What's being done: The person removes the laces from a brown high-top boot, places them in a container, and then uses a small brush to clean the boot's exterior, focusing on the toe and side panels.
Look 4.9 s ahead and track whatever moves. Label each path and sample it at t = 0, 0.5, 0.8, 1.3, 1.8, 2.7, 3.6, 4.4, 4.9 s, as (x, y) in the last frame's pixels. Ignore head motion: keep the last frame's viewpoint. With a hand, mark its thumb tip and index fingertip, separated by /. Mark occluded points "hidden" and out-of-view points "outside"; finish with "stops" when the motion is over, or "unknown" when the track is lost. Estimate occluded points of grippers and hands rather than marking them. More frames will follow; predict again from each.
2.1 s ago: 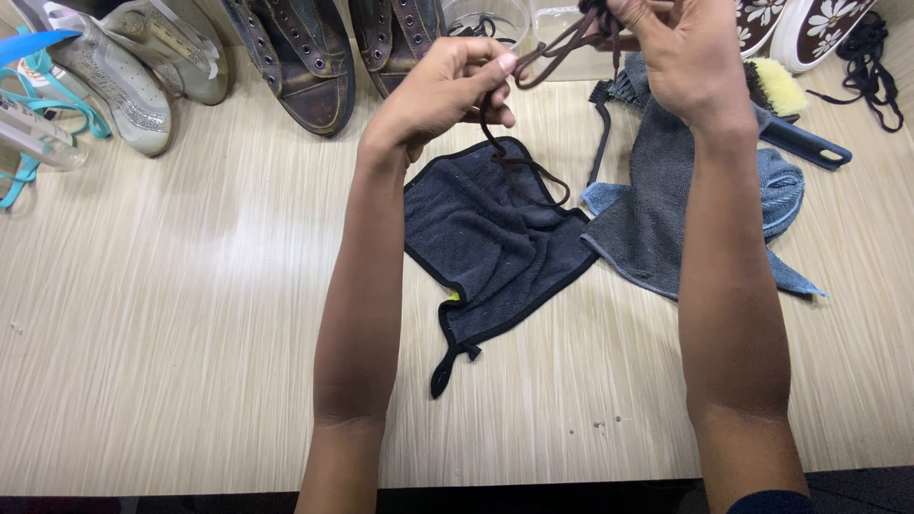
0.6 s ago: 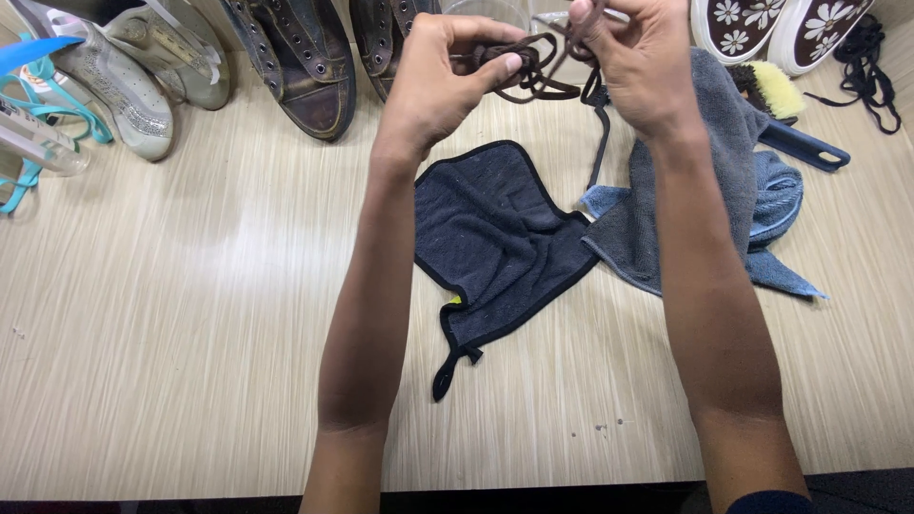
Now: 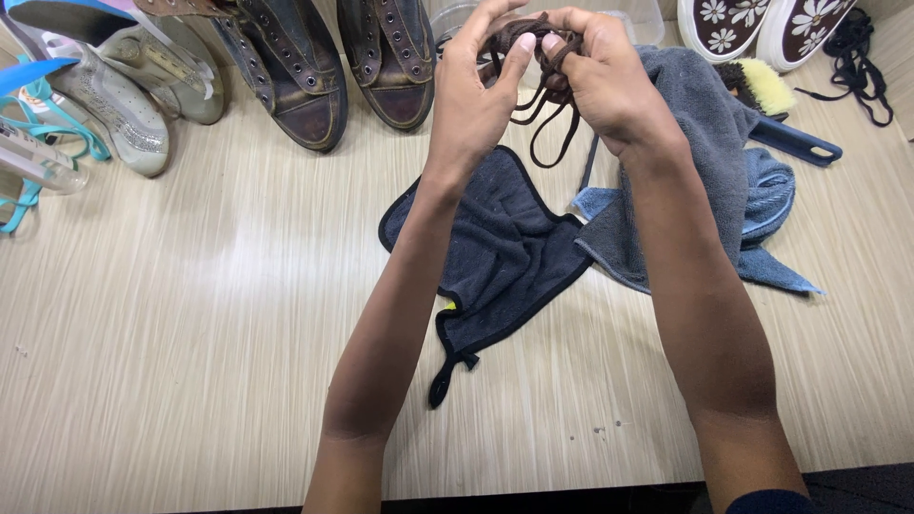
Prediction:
brown shoelaces: (531, 60) (554, 52) (556, 107) (502, 68) (487, 59) (500, 50) (512, 55) (496, 42) (527, 55)
left hand: (531, 34)/(535, 5) (477, 0)/(571, 49) (572, 52)/(588, 60) (521, 68)/(525, 79) (485, 27)/(497, 36) (503, 24)/(525, 34) (521, 34)/(541, 4) (490, 31)/(502, 12) (504, 90)/(539, 14)
right hand: (539, 41)/(518, 32) (582, 39)/(536, 26) (573, 83)/(529, 78) (552, 89)/(529, 38) (522, 111)/(514, 113) (572, 28)/(560, 27) (514, 45)/(501, 53) (509, 45)/(487, 44) (515, 58)/(516, 57)

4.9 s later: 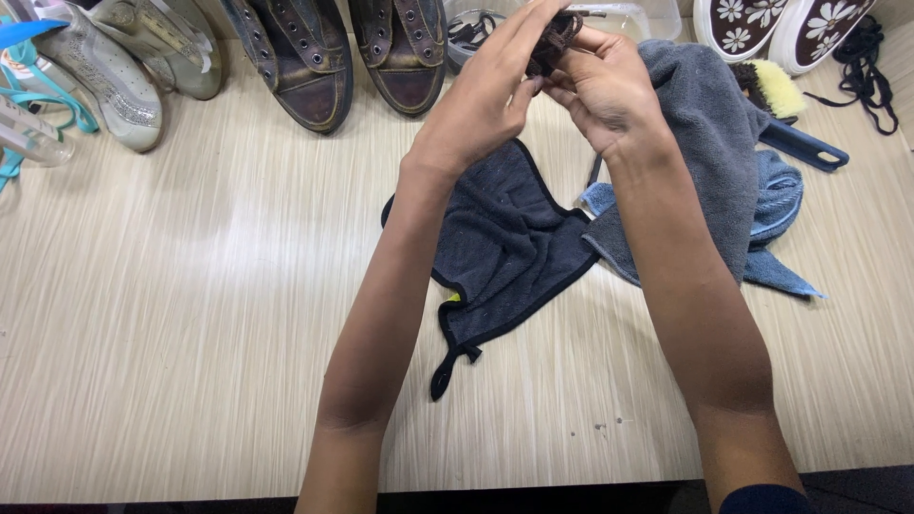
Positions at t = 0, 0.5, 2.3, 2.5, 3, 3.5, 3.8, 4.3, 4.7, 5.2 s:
brown shoelaces: (553, 43) (531, 23) (476, 24) stops
brown and grey high-top boot: (401, 49) (401, 49) (401, 49) (401, 49) (401, 49) (401, 49) (401, 49) (401, 49) (426, 32) (422, 24)
left hand: (527, 78)/outside (511, 48)/(536, 7) outside/(434, 9) outside/(419, 6) outside outside/(440, 3) outside/(391, 14) outside outside outside
right hand: (537, 46)/(539, 45) (525, 54)/(515, 17) (489, 46)/(472, 19) (498, 22)/(500, 15) (499, 18)/(486, 22) (496, 43)/(491, 31) (494, 25)/(496, 21) (526, 34)/(523, 24) outside outside

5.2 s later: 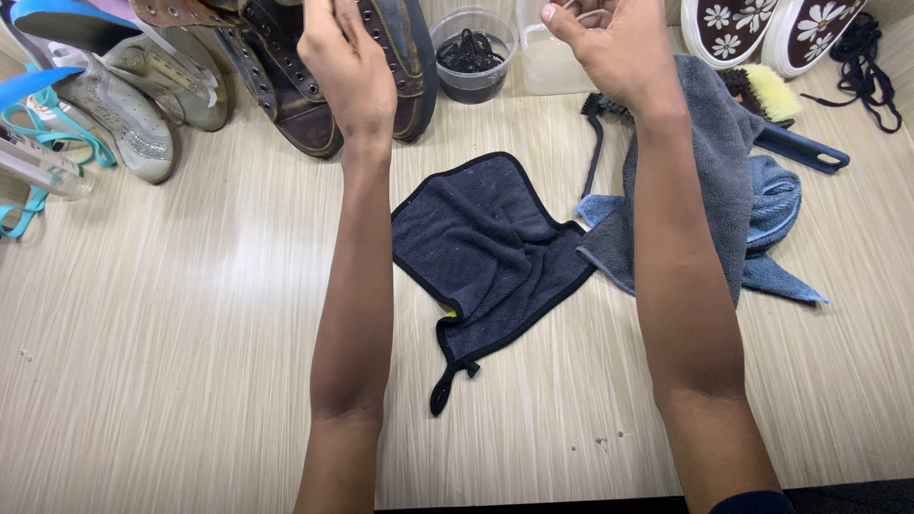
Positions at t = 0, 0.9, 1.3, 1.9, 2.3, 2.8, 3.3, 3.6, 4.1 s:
brown and grey high-top boot: (397, 60) (517, 113) (508, 132) (512, 160) (507, 162) (508, 163) (509, 172) (512, 173) (518, 168)
grey microfiber towel: (693, 183) (693, 183) (693, 183) (673, 199) (654, 234) (661, 221) stops
left hand: outside/(355, 2) (504, 42)/(503, 70) (515, 71)/(497, 95) (490, 150)/(528, 125) (486, 155)/(531, 117) (506, 162)/(551, 107) (534, 139)/(529, 124) (467, 139)/(440, 128) (480, 105)/(476, 123)
right hand: (546, 9)/(558, 1) (547, 85)/(533, 52) (592, 91)/(595, 105) (654, 130)/(677, 57) (642, 210)/(621, 215) (566, 81)/(567, 64) (612, 111)/(568, 73) (611, 116)/(584, 86) (612, 116)/(594, 91)

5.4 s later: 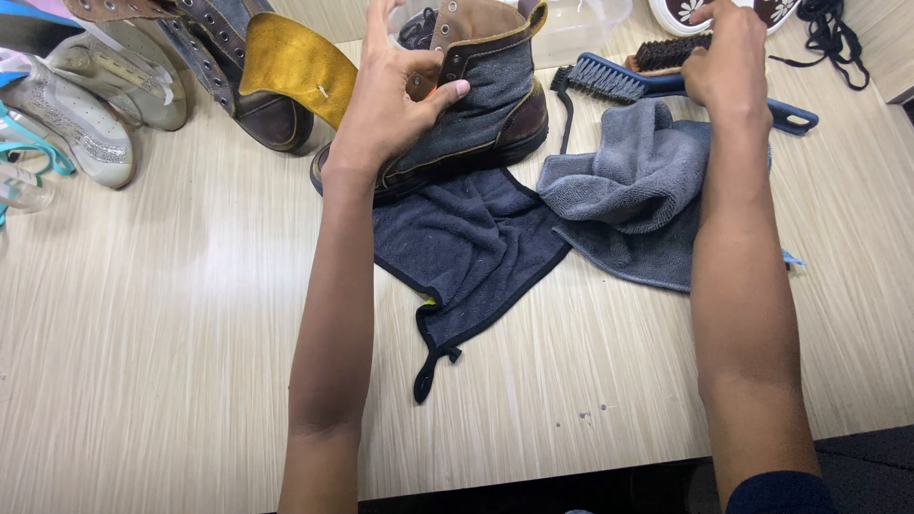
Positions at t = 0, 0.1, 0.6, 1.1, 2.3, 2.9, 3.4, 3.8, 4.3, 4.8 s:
brown and grey high-top boot: (457, 117) (455, 117) (453, 119) (454, 123) (442, 127) stops
grey microfiber towel: (636, 188) (636, 188) (636, 188) (636, 188) (681, 159) (672, 183) stops
small wooden brush with white bristles: hidden hidden hidden hidden (606, 130) (607, 137) (555, 50) (478, 141) (495, 144) (501, 133)
yellow-bristled brush: hidden hidden hidden (737, 50) (703, 65) stops
left hand: (467, 85)/(430, 102) (467, 87)/(457, 96) (463, 75)/(428, 105) (467, 75)/(427, 102) (460, 82)/(429, 109) (459, 75)/(429, 100) (459, 67)/(441, 94) (455, 62)/(451, 93) (457, 62)/(447, 94) (459, 68)/(455, 77)
right hand: (703, 51)/(687, 21) (689, 61)/(685, 28) (665, 62)/(673, 45) (729, 63)/(765, 42) (785, 131)/(719, 152) (610, 121)/(645, 121) (520, 92)/(544, 36) (450, 191)/(458, 140) (458, 185)/(499, 129) (477, 169)/(520, 94)

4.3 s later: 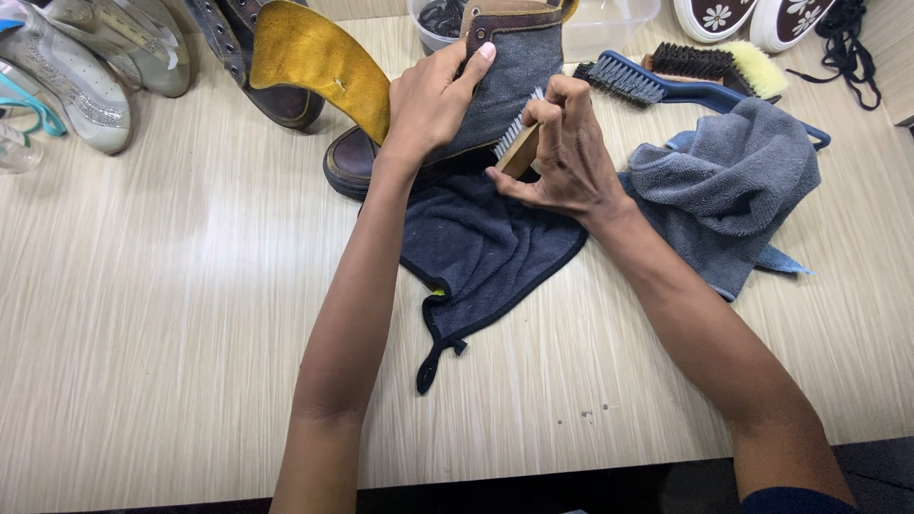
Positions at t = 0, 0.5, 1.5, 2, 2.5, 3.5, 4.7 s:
small wooden brush with white bristles: (523, 136) (532, 124) (586, 36) outside (487, 86) (557, 27) outside
left hand: (490, 47)/(473, 81) (492, 54)/(483, 64) (504, 48)/(479, 81) (475, 29)/(507, 38) (457, 36)/(496, 43) (525, 99)/(516, 30) (508, 78)/(514, 57)
right hand: (481, 176)/(529, 120) (504, 159)/(556, 84) (534, 77)/outside (482, 28)/outside (475, 110)/(487, 20) (583, 9)/outside outside

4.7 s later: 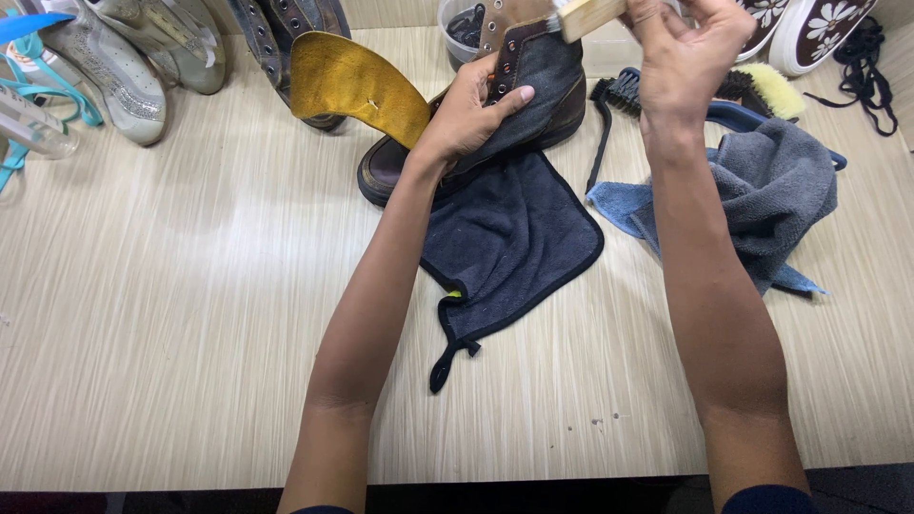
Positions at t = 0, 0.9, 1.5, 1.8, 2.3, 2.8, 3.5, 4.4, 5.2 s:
small wooden brush with white bristles: (588, 14) (553, 62) (569, 27) (538, 48) (569, 30) (545, 52) hidden (597, 91) (600, 99)
left hand: (535, 87)/(541, 68) (520, 60)/(535, 77) (504, 37)/(525, 56) (502, 25)/(532, 53) (491, 117)/(493, 92) (487, 112)/(492, 89) (493, 115)/(503, 85) (476, 131)/(478, 111) (566, 87)/(532, 120)
right hand: outside (572, 49)/(588, 22) outside (554, 31)/(573, 5) (590, 4)/outside (557, 38)/(583, 10) unknown

